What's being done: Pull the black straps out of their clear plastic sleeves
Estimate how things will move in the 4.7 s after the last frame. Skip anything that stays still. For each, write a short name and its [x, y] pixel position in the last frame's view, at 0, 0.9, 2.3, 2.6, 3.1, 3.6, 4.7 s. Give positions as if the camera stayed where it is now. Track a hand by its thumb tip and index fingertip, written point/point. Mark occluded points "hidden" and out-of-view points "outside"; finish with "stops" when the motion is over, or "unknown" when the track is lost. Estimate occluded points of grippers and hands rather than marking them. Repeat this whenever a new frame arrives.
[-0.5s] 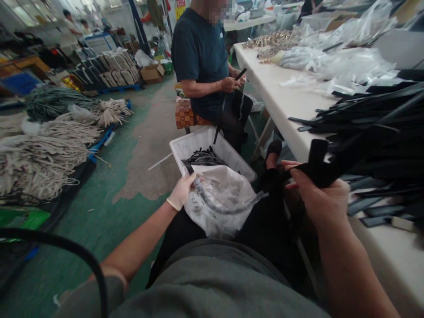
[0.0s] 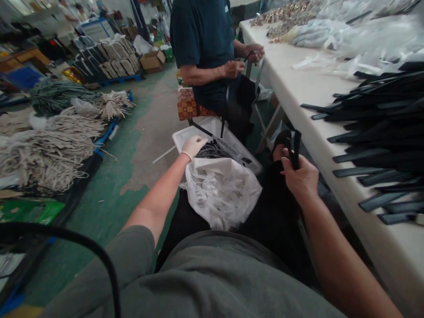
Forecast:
black strap: hidden [248, 166] [229, 169] [234, 168] [233, 168] [235, 167] [260, 198]
bunch of black straps: [299, 159] [256, 165] [236, 169] [242, 167] [240, 165] [242, 164] [263, 211]
clear plastic sleeve: hidden hidden [228, 198] [229, 206] [233, 206] [230, 199] [201, 176]
left hand: [208, 140]/[203, 142] [220, 176]/[208, 184] [234, 193]/[231, 202] [234, 198]/[230, 199] [239, 212]/[237, 211] [237, 222]/[239, 218] [180, 164]/[182, 166]

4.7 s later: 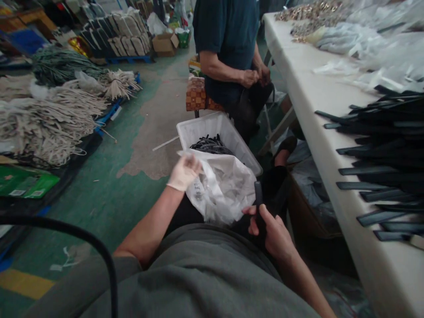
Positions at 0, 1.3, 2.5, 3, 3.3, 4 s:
black strap: [259, 199] [216, 203] [202, 197] [201, 192] [212, 200] [212, 197]
bunch of black straps: [260, 212] [226, 195] [216, 188] [220, 187] [235, 197] [240, 190]
clear plastic sleeve: [202, 170] [190, 185] [163, 186] [177, 183] [177, 183] [197, 191]
left hand: [183, 155]/[185, 156] [208, 192]/[208, 195] [188, 187]/[194, 190] [199, 189]/[206, 192] [194, 185]/[200, 187] [193, 185]/[200, 187]
right hand: [259, 204]/[247, 214] [217, 206]/[219, 219] [210, 199]/[219, 211] [213, 200]/[221, 213] [225, 206]/[233, 219] [227, 201]/[225, 202]

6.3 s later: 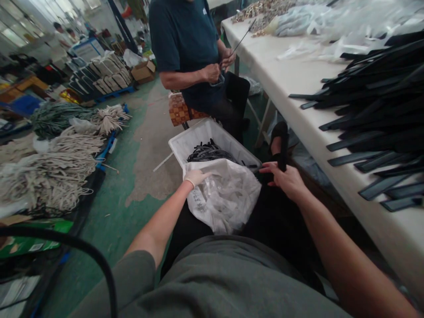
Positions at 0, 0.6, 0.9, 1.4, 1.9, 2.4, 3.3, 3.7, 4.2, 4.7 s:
black strap: hidden hidden hidden hidden hidden hidden [233, 217] [225, 211] [218, 211] [210, 211]
bunch of black straps: [283, 157] [245, 177] [242, 171] [229, 203] [241, 187] [226, 216] [242, 201] [232, 197] [221, 198] [226, 199]
clear plastic sleeve: hidden [212, 184] [223, 195] [213, 206] [203, 203] [208, 202] [186, 194] [193, 199] [189, 198] [167, 201]
right hand: [267, 163]/[262, 166] [231, 189]/[228, 195] [220, 188]/[219, 190] [229, 201]/[217, 199] [234, 197]/[221, 193] [229, 209]/[219, 206] [230, 215]/[229, 232] [225, 211]/[223, 227] [222, 214]/[223, 227] [217, 213]/[214, 204]

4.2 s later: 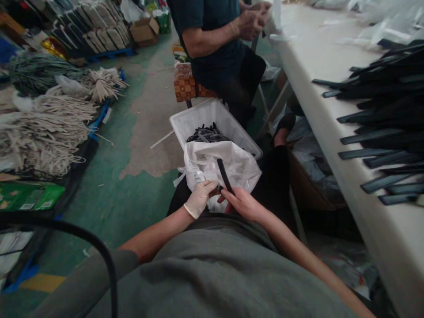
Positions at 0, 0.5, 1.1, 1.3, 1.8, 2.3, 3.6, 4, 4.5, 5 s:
black strap: [220, 190] [212, 189] [197, 187] [199, 187] [198, 185] [210, 187] [209, 188] [206, 215] [217, 220] [221, 222]
bunch of black straps: [225, 178] [230, 179] [204, 176] [211, 177] [213, 177] [237, 178] [246, 168] [260, 192] [275, 143] [295, 135]
clear plastic sleeve: [192, 174] [169, 174] [158, 179] [162, 178] [168, 179] [174, 178] [194, 187] [196, 208] [216, 223] [225, 225]
left hand: [219, 180]/[217, 185] [196, 179]/[200, 180] [192, 181]/[199, 184] [194, 184]/[202, 186] [197, 183]/[205, 184] [193, 179]/[201, 180] [202, 179]/[215, 186] [166, 160]/[169, 156] [222, 193]/[227, 196] [222, 190]/[227, 191]
right hand: [223, 193]/[223, 204] [219, 191]/[216, 183] [206, 188]/[203, 176] [208, 189]/[205, 177] [211, 190]/[210, 177] [221, 193]/[221, 179] [227, 185]/[224, 188] [246, 193]/[243, 199] [259, 151]/[250, 153] [272, 149]/[257, 153]

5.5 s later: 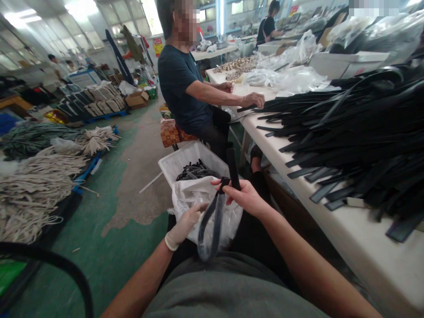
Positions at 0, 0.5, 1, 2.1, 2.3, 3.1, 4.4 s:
black strap: [208, 238] [223, 227] [210, 200] hidden hidden hidden hidden
bunch of black straps: [233, 171] [250, 175] [290, 159] [234, 204] [238, 207] [218, 199] [211, 204]
clear plastic sleeve: [208, 247] [218, 248] [199, 200] hidden hidden hidden hidden
left hand: [205, 213]/[213, 208] [221, 233]/[226, 239] [175, 155]/[181, 158] [192, 203]/[192, 196] [195, 201]/[195, 202] [183, 194]/[183, 196] [190, 176]/[191, 178]
right hand: [221, 187]/[214, 190] [235, 190]/[232, 196] [266, 166]/[261, 162] [228, 214]/[224, 214] [231, 218]/[228, 219] [214, 225]/[213, 223] [203, 222]/[202, 229]

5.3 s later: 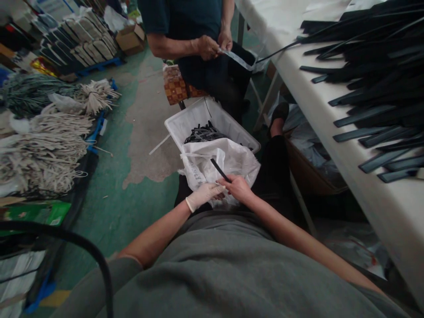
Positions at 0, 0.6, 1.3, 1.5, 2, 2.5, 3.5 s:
bunch of black straps: [221, 171] [225, 166] [241, 169] [233, 182] [227, 184] [227, 186] [188, 189]
clear plastic sleeve: [220, 172] [218, 178] [211, 175] [206, 168] [210, 166] [210, 176] [150, 189]
left hand: [224, 186]/[223, 196] [228, 194]/[229, 197] [213, 170]/[213, 175] [211, 165]/[211, 167] [214, 169]/[218, 166] [219, 175]/[222, 176] [176, 188]/[182, 191]
right hand: [218, 182]/[217, 183] [221, 180]/[221, 181] [237, 179]/[233, 192] [232, 194]/[231, 209] [228, 194]/[229, 212] [224, 191]/[228, 211] [196, 193]/[192, 179]

